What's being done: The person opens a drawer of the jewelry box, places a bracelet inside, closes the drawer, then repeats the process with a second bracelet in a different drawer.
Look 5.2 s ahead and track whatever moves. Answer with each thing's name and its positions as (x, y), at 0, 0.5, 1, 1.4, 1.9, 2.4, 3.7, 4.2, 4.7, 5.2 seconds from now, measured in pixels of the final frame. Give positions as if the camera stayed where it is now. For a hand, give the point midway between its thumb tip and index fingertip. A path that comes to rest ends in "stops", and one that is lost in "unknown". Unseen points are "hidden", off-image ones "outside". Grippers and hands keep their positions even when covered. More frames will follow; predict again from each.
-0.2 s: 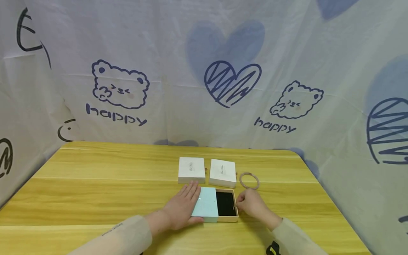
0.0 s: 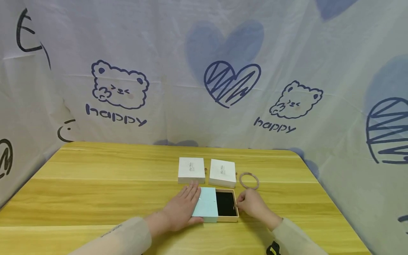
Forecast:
pale purple bangle bracelet: (249, 181) (249, 181) (249, 181) (248, 181) (247, 181) (247, 184) (224, 199) (223, 200) stops
right hand: (235, 202) (235, 200) (242, 181) (244, 175) (243, 179) (244, 180) (219, 194) (214, 192) (215, 192) (226, 197)

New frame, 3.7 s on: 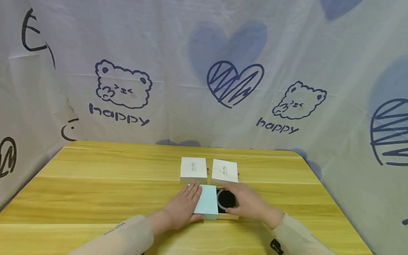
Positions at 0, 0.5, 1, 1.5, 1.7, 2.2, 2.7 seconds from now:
right hand: (221, 194) (217, 192) (218, 192) (228, 197) (229, 200) (222, 199) unknown

